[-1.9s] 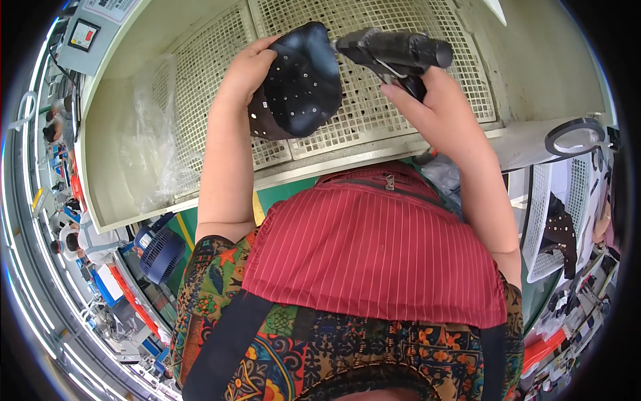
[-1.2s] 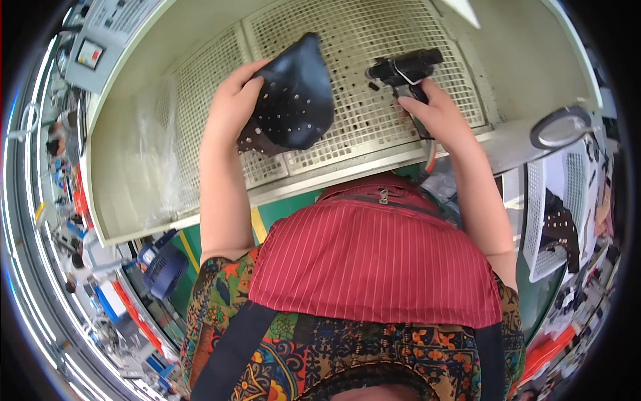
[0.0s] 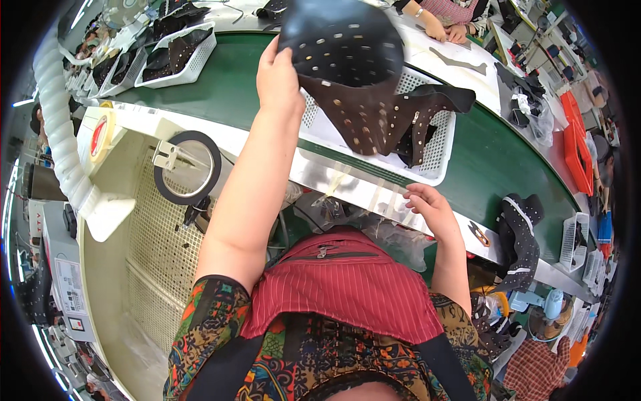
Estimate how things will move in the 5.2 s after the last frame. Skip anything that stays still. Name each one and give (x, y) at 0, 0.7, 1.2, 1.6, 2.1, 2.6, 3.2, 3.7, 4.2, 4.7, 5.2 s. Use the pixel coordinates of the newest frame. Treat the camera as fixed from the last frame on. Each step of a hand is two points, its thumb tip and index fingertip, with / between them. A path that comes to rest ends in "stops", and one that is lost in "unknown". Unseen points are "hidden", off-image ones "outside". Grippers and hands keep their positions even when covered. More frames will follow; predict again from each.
black spray gun: (197, 214) (197, 214) (197, 214) (197, 214) (197, 214) (198, 206) (153, 265) (162, 279) (150, 280) (169, 281) (184, 226)
brown studded boot upper with black lining: (346, 70) (325, 90) stops
brown studded boot upper with black lining: (423, 115) (410, 120) (397, 129) (274, 195) (161, 310) (193, 291) (198, 291) (199, 291) (199, 292) (201, 290) (183, 286)
left hand: (291, 45)/(284, 36) (316, 187)/(321, 175) (308, 181)/(275, 131) (199, 248)/(209, 224) (124, 337)/(119, 330) (156, 298)/(154, 294) (155, 302)/(153, 294) (156, 303)/(154, 294) (154, 307)/(152, 295) (155, 306)/(152, 295) (136, 320)/(132, 310)
right hand: (412, 198)/(408, 188) (437, 108)/(438, 88) (449, 185)/(441, 175) (334, 319)/(320, 302) (220, 238)/(206, 234) (213, 215)/(219, 209) (170, 278)/(172, 264) (179, 283)/(174, 271) (170, 288)/(162, 277) (190, 285)/(181, 274) (200, 236)/(202, 229)

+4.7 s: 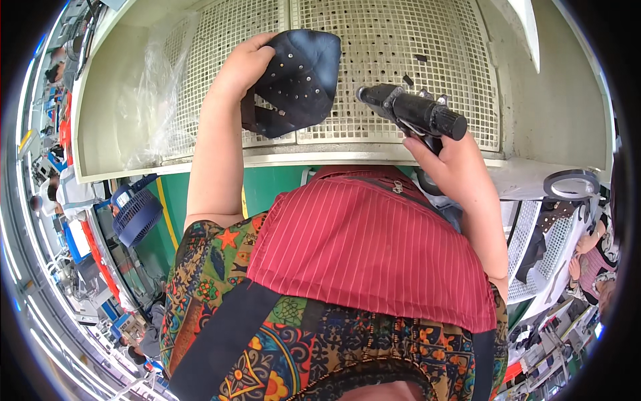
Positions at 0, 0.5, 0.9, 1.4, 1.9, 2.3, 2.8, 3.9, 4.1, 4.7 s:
black spray gun: (413, 111) (453, 88) (464, 104) stops
brown studded boot upper with black lining: (295, 82) (297, 64) (346, 111) (528, 283) (582, 150) stops
white plastic basket: (541, 249) (541, 249) (541, 249) (541, 249) (541, 249) (556, 197) (565, 110) stops
left hand: (272, 52)/(281, 38) (253, 45)/(262, 27) (450, 180)/(463, 112) (574, 319)/(577, 315) (517, 290)/(526, 284) (475, 217)/(481, 203) (469, 220)/(476, 205) unknown
right hand: (411, 143)/(415, 116) (444, 112)/(442, 103) (458, 170)/(462, 150) (485, 279)/(498, 267) (492, 299)/(497, 302) (518, 239)/(526, 242) (535, 167)/(549, 168) (475, 298)/(479, 294) (461, 298)/(464, 294) (452, 336)/(456, 336)

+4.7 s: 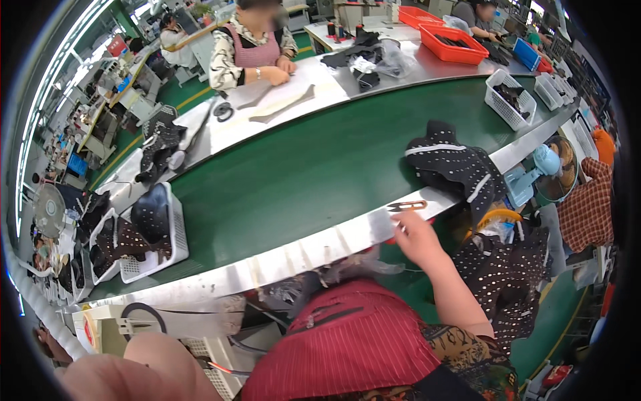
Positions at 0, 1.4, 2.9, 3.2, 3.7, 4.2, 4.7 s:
white plastic basket: (511, 99) (511, 99) (465, 90) (442, 89) (411, 93) (376, 111) (351, 122)
brown studded boot upper with black lining: hidden (443, 113) (443, 113) (443, 113) (443, 113) (443, 113) (339, 152)
left hand: (152, 354)/(51, 298) (333, 246)/(328, 225) (332, 246)/(327, 231) (342, 242)/(334, 227) (351, 236)/(344, 222) (350, 236)/(343, 221) (333, 249)/(325, 234)
right hand: (395, 228)/(394, 219) (497, 137)/(503, 131) (453, 120)/(452, 117) (426, 118)/(428, 114) (388, 120)/(384, 113) (350, 158)/(347, 142) (353, 150)/(353, 133)

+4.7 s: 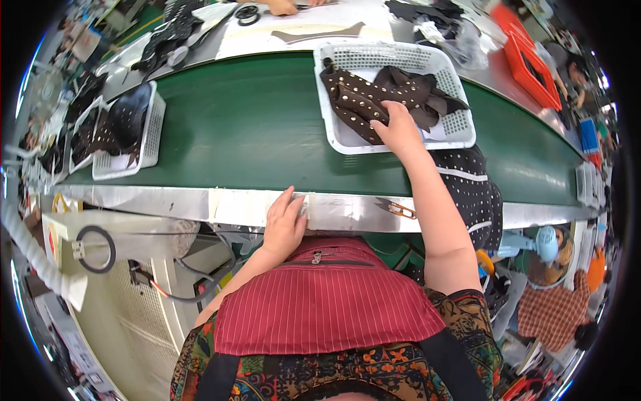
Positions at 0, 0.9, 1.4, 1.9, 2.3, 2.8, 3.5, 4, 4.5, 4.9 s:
brown studded boot upper with black lining: (363, 102) (336, 156) (246, 174) (316, 156) (277, 176) (261, 210) (323, 171) (254, 185) (181, 295) (178, 303)
left hand: (303, 216)/(301, 197) (288, 229)/(302, 187) (164, 233)/(183, 206) (193, 230)/(207, 218) (206, 281)/(158, 217) (180, 262)/(173, 246) (217, 266)/(215, 253) (162, 326)/(150, 319) (124, 355)/(116, 349) (135, 330)/(137, 328)
right hand: (375, 122)/(385, 103) (353, 227)/(338, 198) (295, 237)/(272, 223) (236, 199)/(199, 193) (171, 241)/(147, 233) (219, 257)/(206, 247) (219, 240)/(205, 235) (157, 249)/(139, 244) (123, 298)/(108, 291) (147, 250)/(144, 238)

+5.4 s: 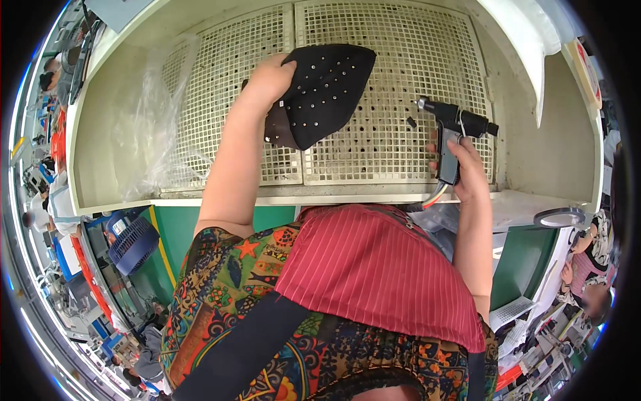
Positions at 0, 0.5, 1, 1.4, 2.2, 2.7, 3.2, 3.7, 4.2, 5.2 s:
black spray gun: (456, 120) (424, 105) (445, 114) (425, 86) (410, 132) (353, 136) (356, 141) (374, 130) (433, 129) (484, 140)
brown studded boot upper with black lining: (319, 96) (316, 96) (318, 96) (318, 94) (307, 113) (293, 125) (298, 120) (303, 112) (311, 107) (357, 163)
left hand: (292, 60)/(294, 60) (299, 62)/(300, 57) (301, 63)/(305, 55) (304, 62)/(304, 54) (283, 107)/(283, 104) (264, 126)/(265, 114) (264, 127)/(269, 116) (279, 115)/(280, 106) (293, 104)/(294, 97) (343, 111)/(351, 91)
right hand: (450, 141)/(444, 132) (419, 136)/(427, 118) (434, 143)/(443, 125) (413, 118)/(420, 101) (407, 171)/(408, 154) (362, 172)/(359, 140) (361, 174)/(356, 145) (376, 163)/(383, 144) (423, 160)/(427, 142) (375, 114)/(370, 89)

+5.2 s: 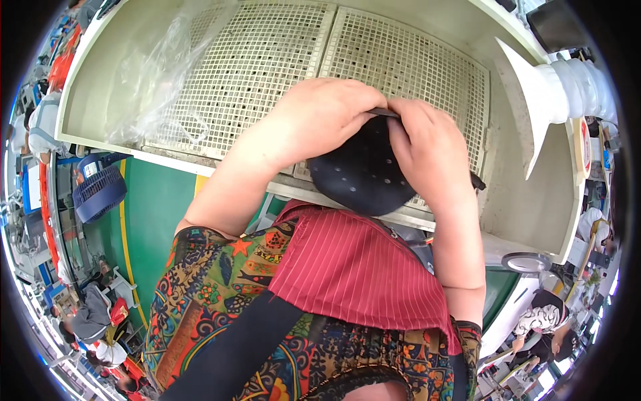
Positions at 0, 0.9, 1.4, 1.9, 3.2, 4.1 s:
black spray gun: (477, 181) (477, 181) (477, 181) (463, 174) (454, 126) (425, 128)
brown studded boot upper with black lining: (363, 165) (330, 96) (333, 121) (327, 115) (322, 114) (329, 116)
left hand: (365, 115)/(378, 100) (259, 100)/(274, 85) (319, 77)/(331, 72) (316, 58)/(328, 58) (315, 55)/(329, 56) (323, 63)/(331, 68)
right hand: (392, 127)/(395, 105) (405, 66)/(399, 57) (386, 141)/(387, 133) (464, 193)/(471, 187) (424, 148)/(422, 135) (404, 154)/(414, 132)

